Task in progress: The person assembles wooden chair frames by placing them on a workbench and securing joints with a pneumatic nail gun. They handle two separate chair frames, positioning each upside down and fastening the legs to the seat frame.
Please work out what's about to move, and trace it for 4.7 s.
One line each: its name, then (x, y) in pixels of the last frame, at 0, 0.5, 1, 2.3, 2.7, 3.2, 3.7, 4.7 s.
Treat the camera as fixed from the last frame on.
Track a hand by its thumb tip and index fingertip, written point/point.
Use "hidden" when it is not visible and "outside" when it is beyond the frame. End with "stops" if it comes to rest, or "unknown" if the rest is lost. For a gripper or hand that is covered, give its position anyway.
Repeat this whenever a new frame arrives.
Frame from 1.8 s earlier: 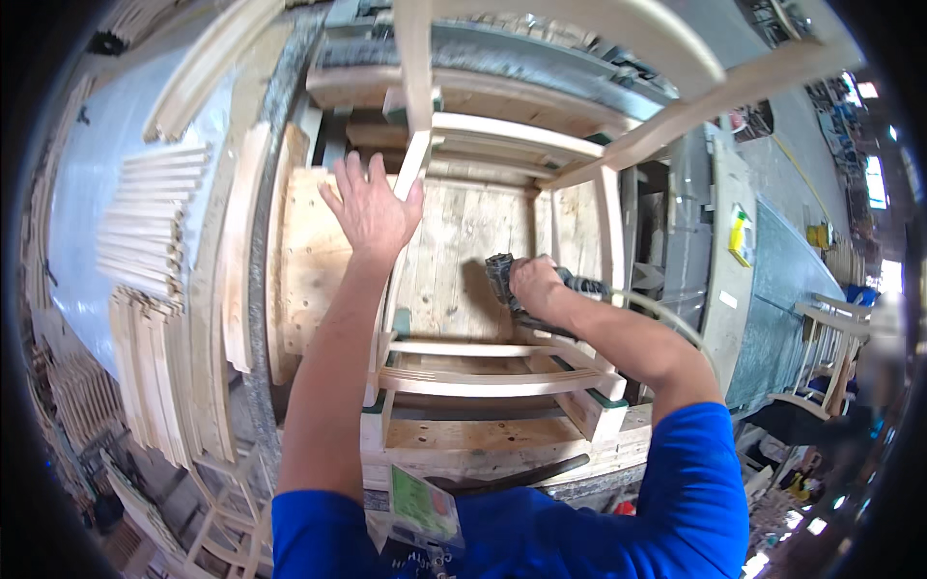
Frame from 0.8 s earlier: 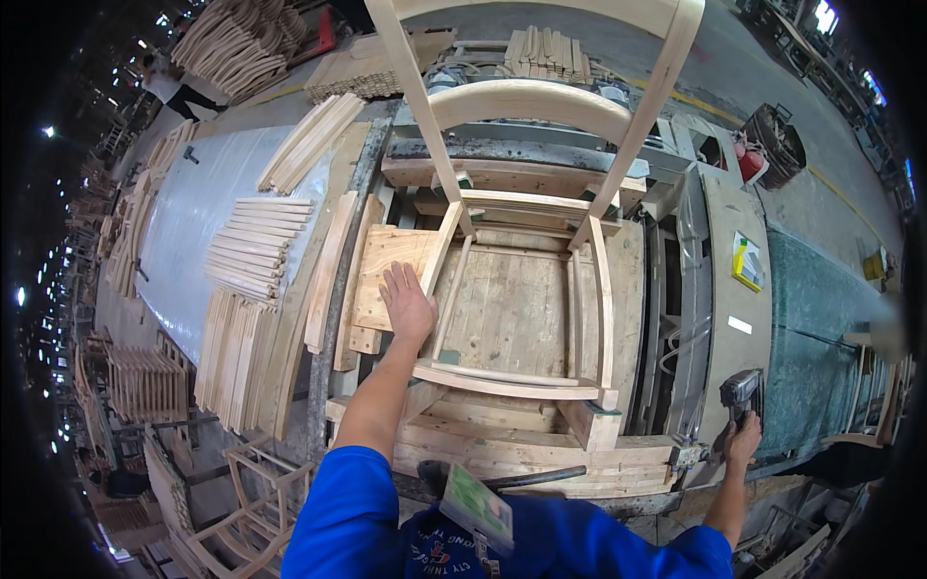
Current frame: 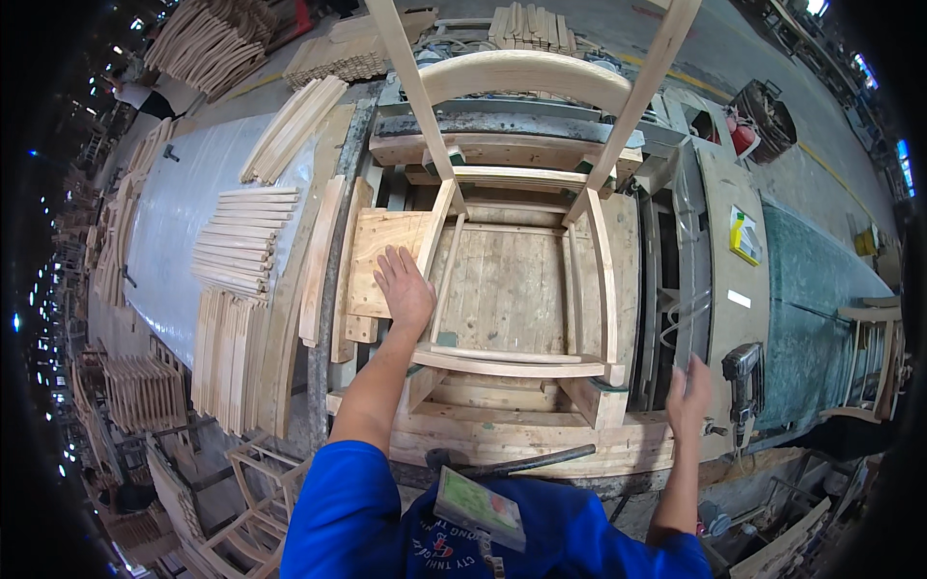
wooden chair frame: (519, 232) (532, 205) (589, 262) hidden hidden hidden hidden (789, 533)
left hand: (424, 283)/(398, 248) (432, 273)/(422, 247) (468, 263)/(454, 235) unknown
right hand: (677, 371)/(694, 354) (609, 296)/(614, 293) (733, 352)/(734, 336) unknown

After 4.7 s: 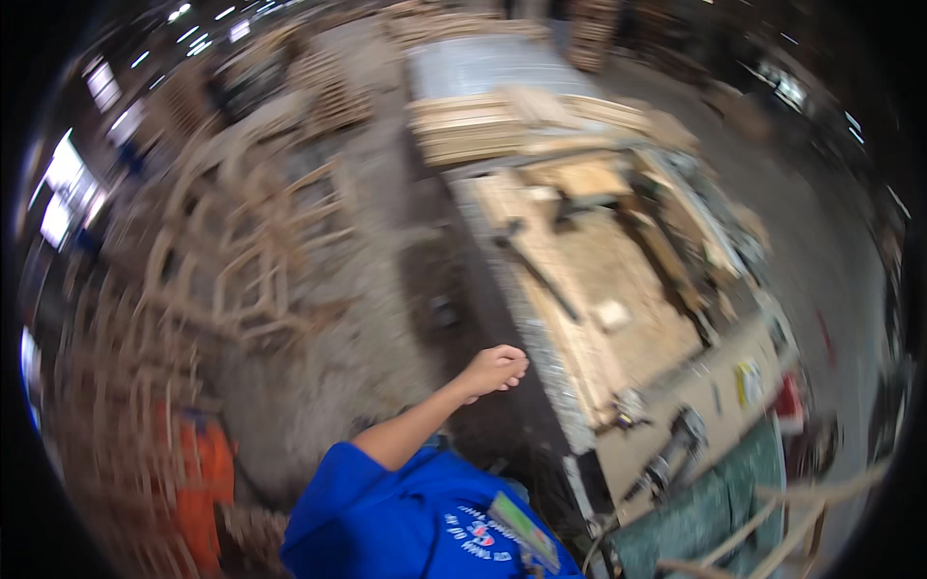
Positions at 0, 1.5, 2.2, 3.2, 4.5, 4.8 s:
wooden chair frame: (282, 210) (282, 210) (315, 179) (306, 92) (674, 188) (691, 224)
left hand: (515, 365)/(514, 363) (247, 198)/(235, 207) (280, 136)/(276, 135) (140, 93)/(131, 82) (602, 78)/(611, 94) (636, 130)/(630, 139)
right hand: (748, 570)/(745, 575) (421, 250)/(422, 255) (344, 269)/(345, 277) (306, 189)/(311, 195) (727, 215)/(738, 227) (720, 265)/(730, 276)

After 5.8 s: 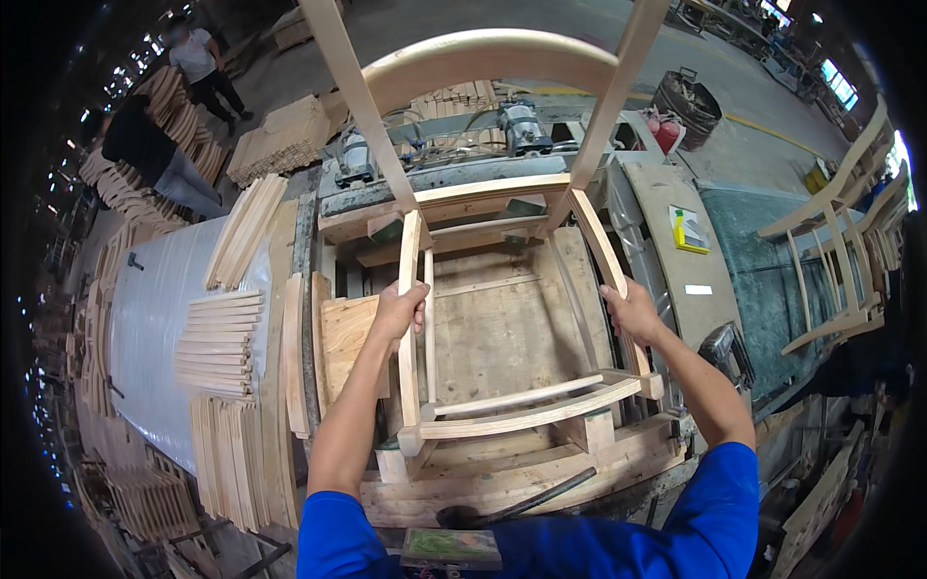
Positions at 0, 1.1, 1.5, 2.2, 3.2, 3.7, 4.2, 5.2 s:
wooden chair frame: (507, 268) (475, 296) stops
black rubber mallet: (514, 504) (514, 504) (514, 504) (514, 504) (514, 504) (514, 504) (514, 504) (537, 501)
left hand: (428, 287)/(424, 289) (395, 354)/(377, 320) (398, 337)/(372, 306) (394, 341)/(366, 310) (399, 321)/(357, 301) (399, 321)/(359, 301) (399, 323)/(361, 302) (485, 367)/(483, 357)
right hand: (602, 289)/(605, 292) (563, 338)/(570, 321) (568, 335)/(571, 325) (594, 279)/(592, 278) (716, 425)/(719, 423) (706, 421)/(716, 424) (705, 424)/(717, 424) (536, 511)/(527, 502)

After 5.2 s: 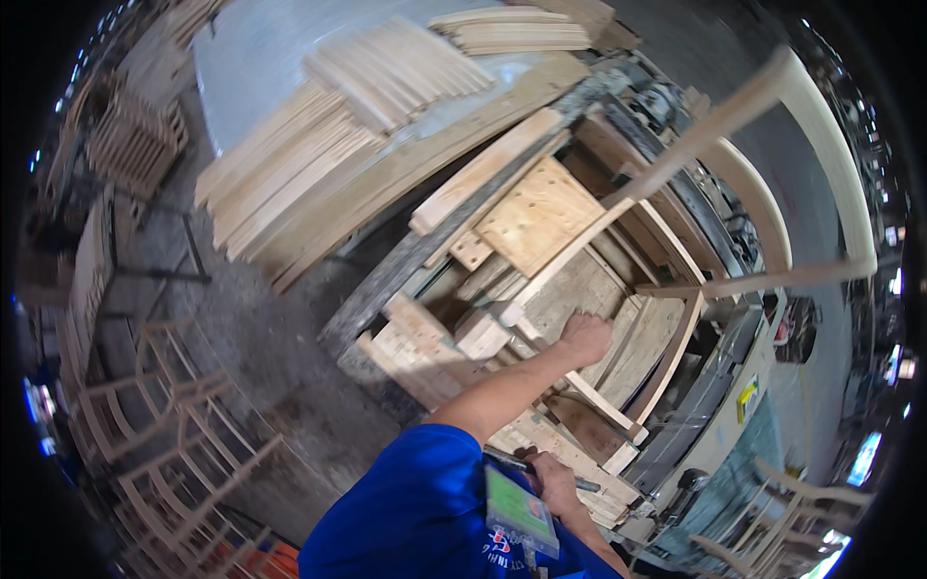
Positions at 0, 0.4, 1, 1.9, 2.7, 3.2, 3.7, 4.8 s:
pneumatic nail gun: (684, 495) (684, 495) (684, 495) (684, 495) (734, 452) (652, 398) (646, 398) (671, 296)
black rubber mallet: (539, 469) (582, 459) (703, 555) (474, 434) stops
left hand: (598, 331)/(597, 322) (582, 352)/(573, 348) (581, 349)/(572, 331) (561, 343)/(555, 326) (670, 461)/(668, 445) (661, 425)/(667, 432) (656, 415)/(668, 428) (640, 269)/(643, 277)
right hand: (523, 475)/(524, 462) (579, 498)/(571, 508) (686, 534)/(690, 521) (626, 472)/(635, 465) (742, 446)/(731, 462) (655, 368)/(649, 389) (636, 368)/(634, 389) (645, 301)/(652, 297)

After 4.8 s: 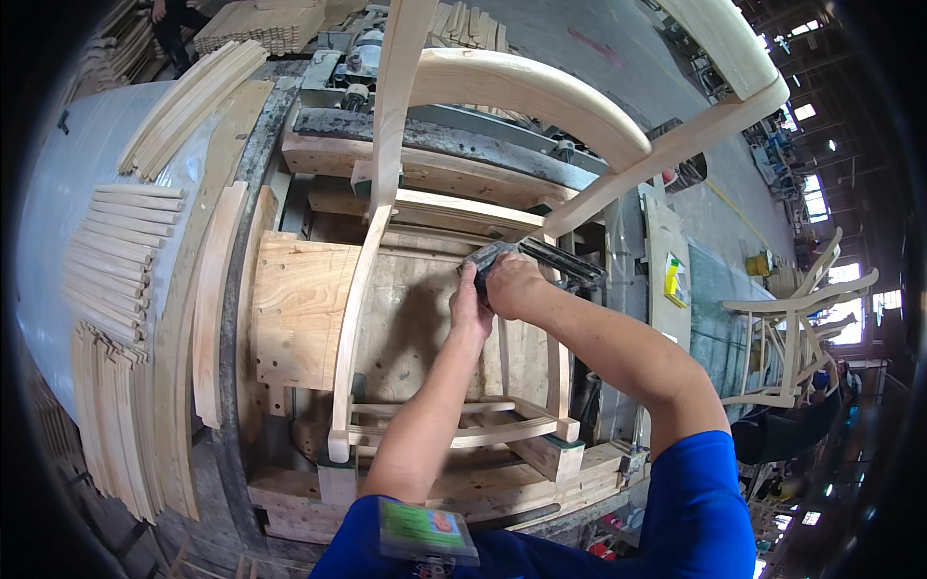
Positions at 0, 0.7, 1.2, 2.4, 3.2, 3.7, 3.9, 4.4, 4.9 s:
pneumatic nail gun: (524, 265) (522, 267) (449, 223) (434, 406) (411, 426) (429, 412) (440, 359) (403, 297) (392, 294)
left hand: (469, 261)/(480, 262) (472, 277)/(487, 281) (409, 250)/(426, 236) (409, 421)/(426, 418) (388, 442)/(400, 442) (419, 418)/(428, 423) (446, 371)/(440, 376) (371, 259)/(350, 242) (368, 261)/(347, 242)
right hand: (495, 295)/(503, 279) (521, 309)/(518, 282) (455, 270)/(442, 254) (458, 361)/(434, 374) (428, 382)/(404, 395) (447, 379)/(434, 391) (437, 339)/(436, 359) (398, 279)/(390, 294) (386, 276)/(381, 290)

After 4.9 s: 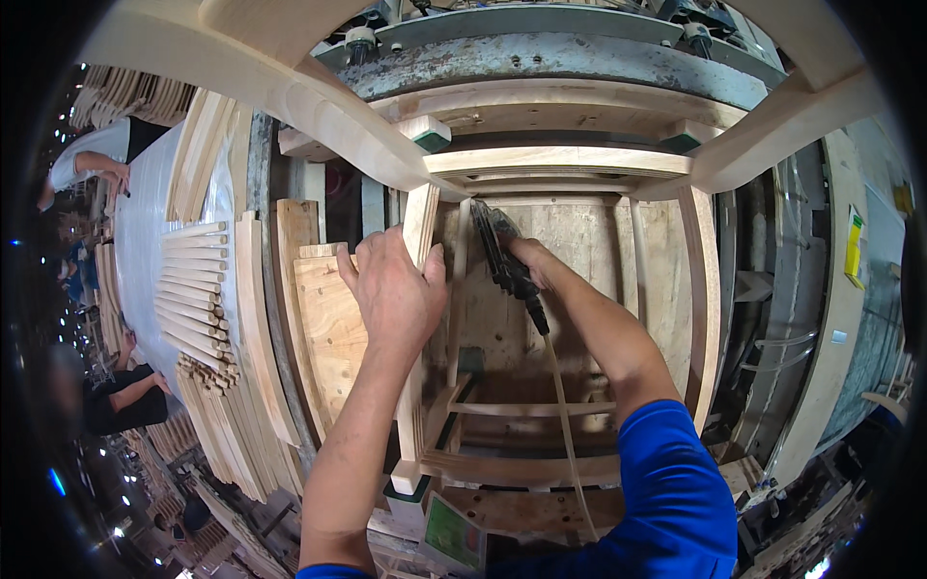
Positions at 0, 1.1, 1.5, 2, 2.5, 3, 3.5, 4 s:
pneumatic nail gun: (505, 258) (602, 260) (567, 287) (500, 358) (498, 357) (616, 331) (617, 327) (621, 343)
left hand: (434, 253)/(401, 233) (433, 255)/(404, 236) (437, 249)/(410, 232) (436, 250)/(406, 233) (439, 248)/(406, 228) (441, 246)/(413, 227) (437, 250)/(414, 235) (449, 248)/(422, 223)
right hand: (493, 238)/(489, 255) (606, 238)/(593, 251) (573, 259)/(581, 277) (482, 340)/(500, 335) (480, 343)/(498, 332) (596, 339)/(596, 333) (590, 333)/(587, 324) (617, 340)/(608, 317)

